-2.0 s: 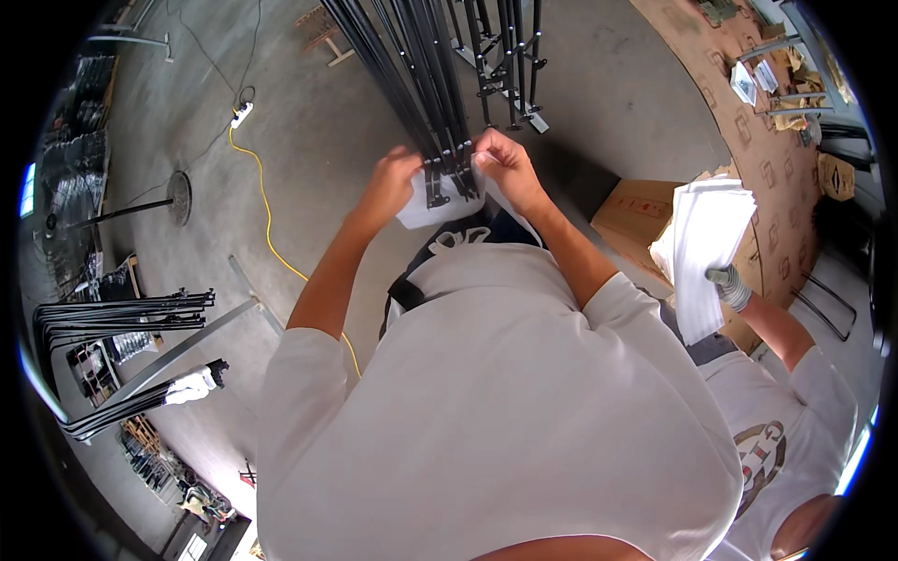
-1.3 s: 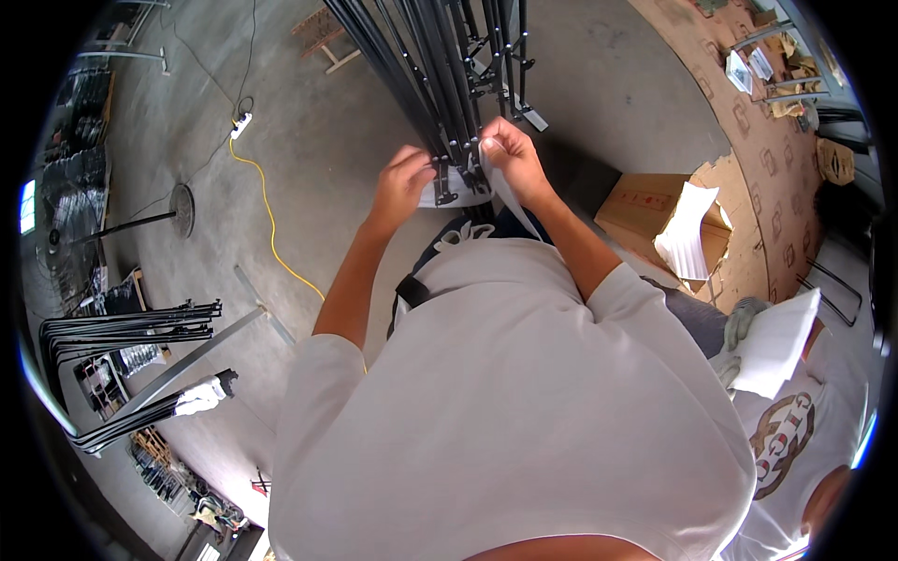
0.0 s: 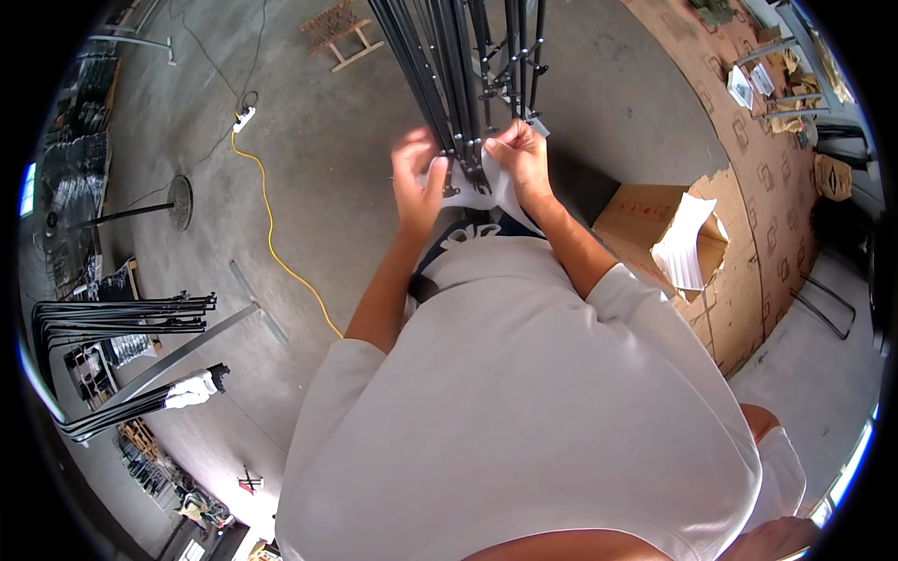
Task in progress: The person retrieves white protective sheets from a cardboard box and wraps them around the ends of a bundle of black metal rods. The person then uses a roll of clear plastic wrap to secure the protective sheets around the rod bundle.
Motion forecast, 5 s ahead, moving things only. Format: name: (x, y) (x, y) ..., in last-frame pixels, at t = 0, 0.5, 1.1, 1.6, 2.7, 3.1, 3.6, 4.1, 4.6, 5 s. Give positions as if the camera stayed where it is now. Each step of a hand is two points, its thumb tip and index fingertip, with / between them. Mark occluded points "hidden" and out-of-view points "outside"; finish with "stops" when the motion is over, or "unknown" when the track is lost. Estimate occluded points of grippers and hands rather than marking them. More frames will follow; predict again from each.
bundle of black metal rods: (442, 81) (432, 95) (353, 28) (362, 19) (453, 79) (455, 78) (451, 72) (446, 73) (422, 45) (371, 9)
white protective sheet: (471, 189) (461, 190) (442, 190) (454, 186) (474, 192) (475, 199) (470, 205) (466, 182) (474, 182) (477, 147)
left hand: (442, 156)/(435, 148) (456, 177)/(443, 171) (429, 180)/(428, 173) (436, 181)/(436, 171) (455, 175)/(452, 170) (441, 165)/(440, 149) (440, 172)/(442, 171) (425, 145)/(428, 143) (410, 101)/(458, 112) (398, 78)/(453, 101)
right hand: (486, 142)/(503, 146) (471, 149)/(465, 136) (442, 157)/(448, 152) (450, 152)/(460, 151) (488, 135)/(489, 142) (489, 131)/(492, 140) (461, 145)/(446, 142) (451, 147)/(452, 150) (505, 170)/(471, 134) (479, 88)/(481, 70)

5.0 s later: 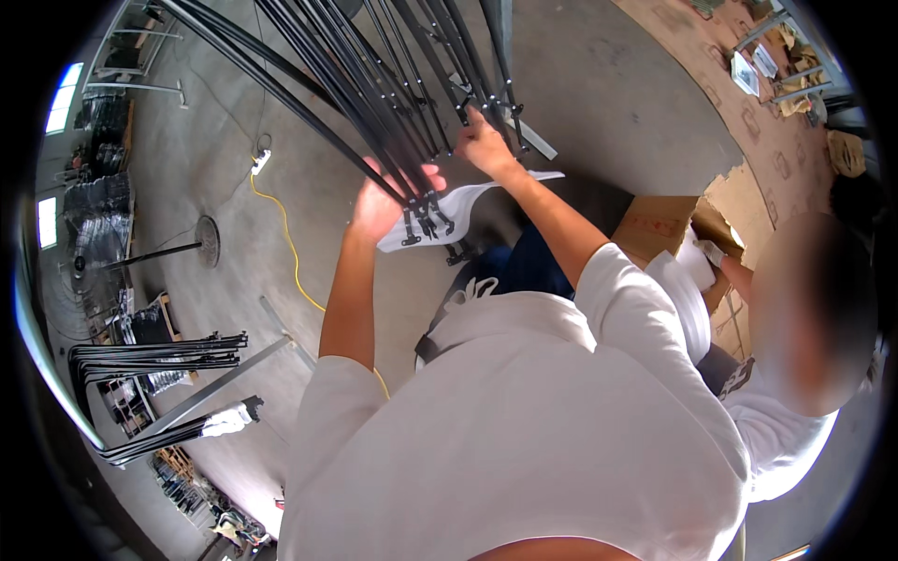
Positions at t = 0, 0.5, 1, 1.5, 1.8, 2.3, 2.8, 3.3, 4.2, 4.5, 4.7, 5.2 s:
bundle of black metal rods: (337, 87) (342, 94) (348, 81) (337, 78) (328, 74) (278, 16) (354, 64) (340, 55) (332, 47) (337, 50) (333, 50) (355, 64)
white protective sheet: (460, 210) (457, 206) (475, 213) (483, 236) (468, 227) (460, 229) (455, 220) (466, 205) (487, 225) (490, 223) (494, 213) (484, 216)
left hand: (376, 154)/(433, 166) (441, 158)/(445, 156) (469, 172)/(476, 173) (481, 185)/(488, 176) (468, 192)/(479, 188) (442, 157)/(453, 172) (462, 156)/(467, 134) (476, 133)/(488, 120) (507, 168)/(519, 171) (505, 162)/(506, 179) (501, 161)/(498, 180) (458, 126)/(479, 170)
right hand: (464, 139)/(465, 118) (447, 162)/(451, 152) (479, 203)/(486, 194) (501, 210)/(501, 221) (496, 195)/(491, 199) (478, 196)/(480, 196) (463, 178)/(466, 183) (474, 166)/(474, 171) (504, 218)/(503, 226) (518, 215)/(519, 216) (528, 200)/(527, 195) (501, 178)/(496, 181)

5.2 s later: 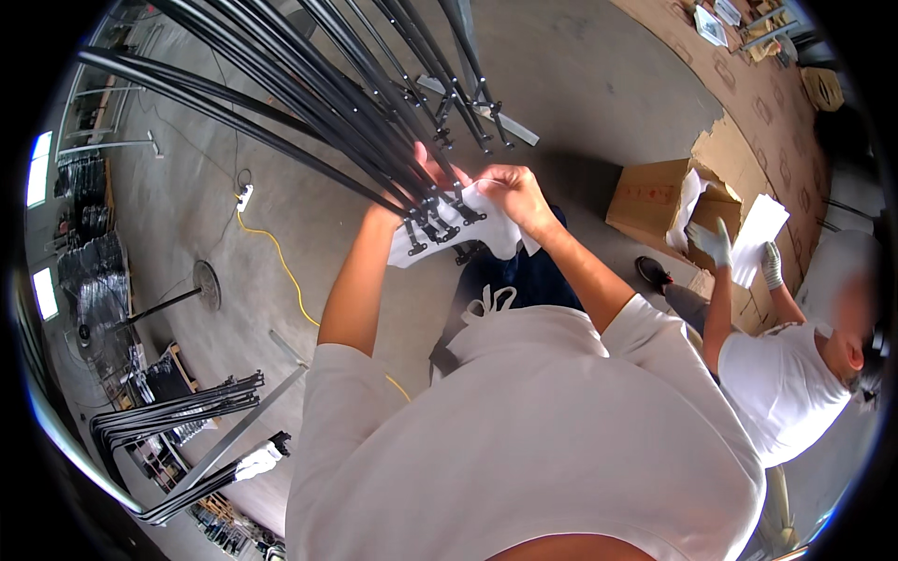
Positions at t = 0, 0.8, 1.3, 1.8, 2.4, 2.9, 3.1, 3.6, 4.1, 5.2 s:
bundle of black metal rods: (309, 98) (325, 115) (323, 114) (302, 93) (296, 84) (291, 77) (289, 81) (305, 89) (355, 84) (300, 92)
white protective sheet: (470, 229) (454, 236) (456, 234) (456, 233) (468, 219) (473, 220) (472, 224) (478, 214) (501, 198) (473, 215)
left hand: (427, 141)/(457, 183) (443, 162)/(442, 172) (414, 170)/(426, 176) (449, 120)/(450, 92) (478, 163)/(499, 142) (484, 163)/(513, 143) (483, 166)/(516, 142) (490, 172)/(525, 160) (486, 123)/(504, 164) (432, 151)/(443, 130)
right hand: (481, 186)/(477, 190) (463, 181)/(466, 195) (456, 200)/(462, 192) (451, 198)/(456, 198) (487, 198)/(480, 208) (490, 212)/(493, 215) (485, 218)/(491, 221) (535, 203)/(543, 206) (570, 170)/(570, 154) (462, 131)/(452, 135)

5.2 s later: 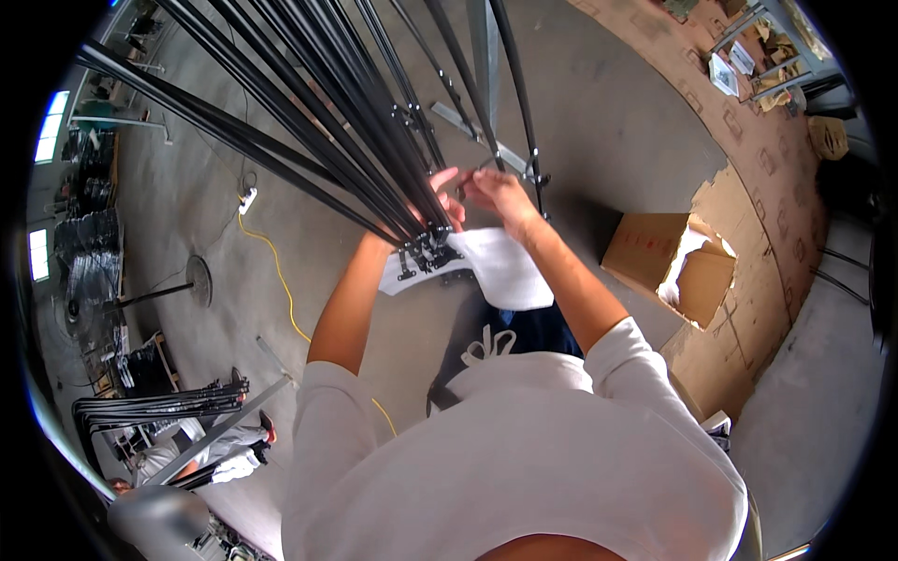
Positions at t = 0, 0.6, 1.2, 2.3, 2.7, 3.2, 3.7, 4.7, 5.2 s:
bundle of black metal rods: (323, 115) (282, 20) (349, 92) (367, 130) (380, 130) (386, 120) (384, 118) (376, 101) (370, 108)
white protective sheet: (477, 259) (477, 264) (489, 261) (472, 240) (495, 244) (502, 253) (488, 246) (511, 257) (484, 263)
left hand: (445, 194)/(457, 172) (465, 191)/(483, 188) (477, 196)/(503, 172) (462, 189)/(473, 193) (460, 184)/(472, 194) (466, 186)/(483, 195) (477, 191)/(496, 198) (530, 191)/(552, 171) (489, 182)/(511, 186)
right hand: (476, 176)/(466, 178) (488, 198)/(482, 201) (479, 200)/(480, 222) (517, 181)/(524, 175) (447, 213)/(445, 229) (465, 227)/(474, 233) (494, 240)/(509, 237) (546, 247)/(552, 240) (521, 252)/(527, 247)

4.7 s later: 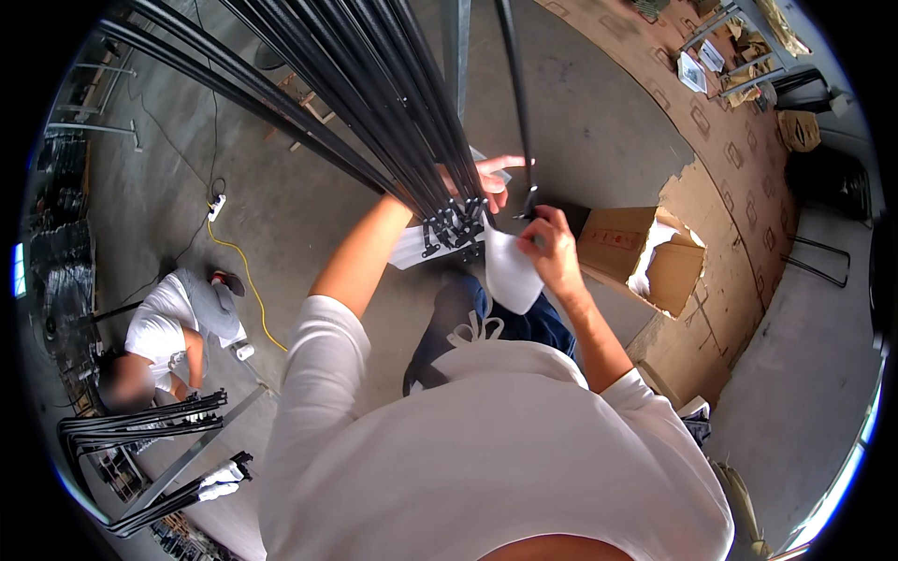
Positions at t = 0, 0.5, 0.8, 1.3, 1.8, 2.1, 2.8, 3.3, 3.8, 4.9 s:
bundle of black metal rods: (358, 101) (352, 108) (360, 115) (360, 116) (366, 116) (364, 114) (378, 115) (427, 39) (425, 76) (434, 110)
white protective sheet: (488, 252) (462, 260) (464, 259) (476, 251) (475, 256) (466, 239) (476, 237) (492, 231) (491, 219) (481, 253)
left hand: (507, 188)/(527, 169) (467, 180)/(487, 184) (461, 177)/(479, 187) (484, 194)/(489, 217) (467, 197)/(470, 218) (460, 200)/(469, 215) (457, 197)/(478, 201) (494, 187)/(509, 180) (466, 173)/(485, 167) (453, 195)/(484, 198)
right hand: (522, 242)/(527, 235) (496, 249)/(502, 244) (491, 246)/(490, 229) (526, 217)/(522, 217) (496, 225)/(496, 223) (495, 204)/(497, 205) (486, 212)/(487, 209) (495, 217)/(503, 209) (463, 221)/(483, 214) (514, 195)/(516, 193)

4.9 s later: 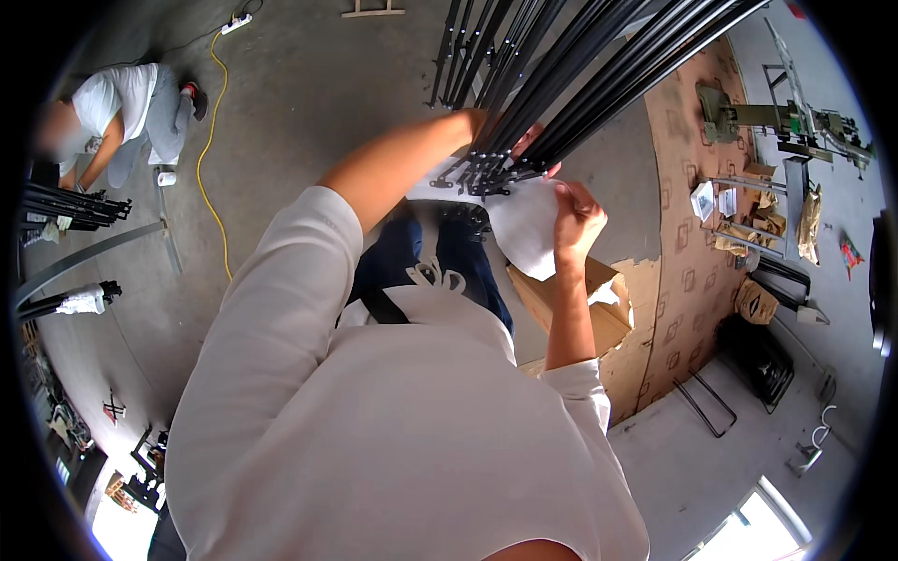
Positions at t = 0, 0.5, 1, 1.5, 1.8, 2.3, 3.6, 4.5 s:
bundle of black metal rods: (575, 77) (529, 67) (523, 83) (486, 83) (491, 88) (508, 73) (592, 13) outside
white protective sheet: (508, 213) (462, 221) (462, 228) (461, 212) (464, 213) (480, 215) (500, 207) (501, 201)
small piece of white sheet: hidden (555, 201) (593, 289) (600, 320) hidden hidden hidden hidden
left hand: (537, 149)/(545, 170) (494, 140)/(499, 154) (517, 144)/(505, 164) (521, 133)/(496, 153) (520, 133)/(501, 155) (496, 136)/(505, 143) (439, 170)/(453, 156) (448, 167)/(458, 152)
right hand: (566, 187)/(568, 186) (569, 167)/(561, 172) (613, 273)/(613, 272) (597, 328)/(599, 331) (523, 213)/(512, 216) (503, 196)/(508, 194) (514, 163)/(510, 162) (520, 159)/(513, 155)

